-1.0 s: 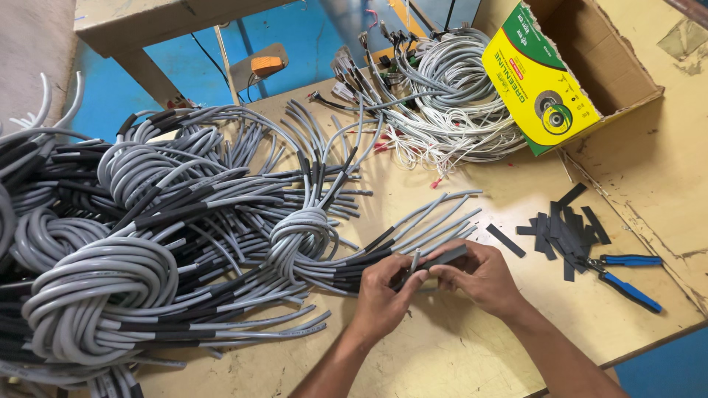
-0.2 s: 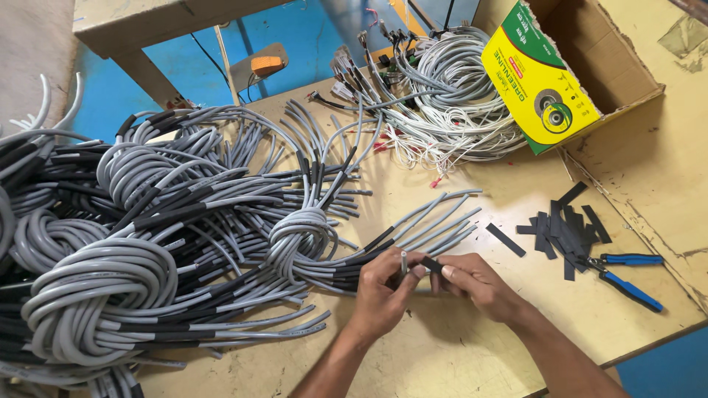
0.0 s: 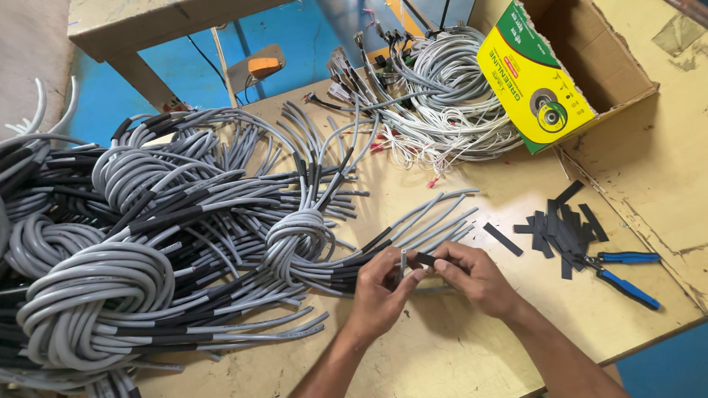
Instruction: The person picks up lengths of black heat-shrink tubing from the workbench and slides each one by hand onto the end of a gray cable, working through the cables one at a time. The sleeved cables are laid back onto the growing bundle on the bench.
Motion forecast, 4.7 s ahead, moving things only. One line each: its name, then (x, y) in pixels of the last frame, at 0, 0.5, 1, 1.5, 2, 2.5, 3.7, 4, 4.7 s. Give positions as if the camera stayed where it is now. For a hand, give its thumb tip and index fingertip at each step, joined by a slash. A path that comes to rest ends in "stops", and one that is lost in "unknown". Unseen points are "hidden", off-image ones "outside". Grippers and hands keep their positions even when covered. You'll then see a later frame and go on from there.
black heat-shrink tube: (428, 260) (440, 258) (443, 258) (443, 262) (428, 265) (424, 267) hidden hidden hidden
left hand: (422, 274)/(417, 258) (417, 272)/(419, 265) (422, 275)/(418, 261) (422, 274)/(419, 266) (419, 268)/(414, 263) (424, 278)/(419, 266) (423, 274)/(421, 267) (422, 274)/(422, 263) (425, 281)/(428, 266)
right hand: (441, 266)/(436, 273) (438, 273)/(430, 257) (435, 272)/(429, 259) (437, 274)/(434, 263) (429, 273)/(426, 259) (426, 282)/(416, 260) (425, 289)/(416, 260) (430, 281)/(417, 259) (437, 277)/(427, 266)

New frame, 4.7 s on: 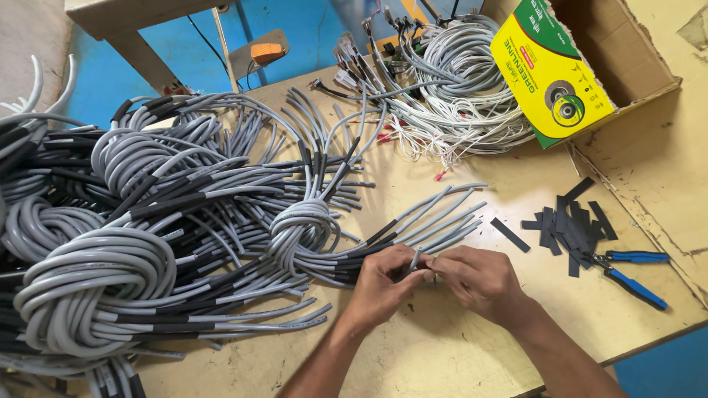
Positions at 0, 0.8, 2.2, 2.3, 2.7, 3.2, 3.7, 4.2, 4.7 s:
gray cable: (415, 260) (416, 259) (419, 261) (419, 262) (419, 259) (414, 265) (418, 268) (419, 284) (404, 258)
left hand: (429, 275)/(433, 260) (427, 274)/(431, 264) (431, 278)/(434, 261) (430, 277)/(433, 260) (433, 277)/(433, 263) (432, 287)/(435, 281) (434, 290)/(437, 280) (434, 314)/(432, 307) (429, 274)/(428, 270)
right hand: (441, 272)/(432, 260) (441, 277)/(432, 263) (448, 278)/(440, 265) (448, 277)/(439, 264) (450, 280)/(436, 263) (445, 281)/(444, 268) (447, 288)/(444, 277) (451, 309)/(448, 303) (437, 292)/(434, 269)

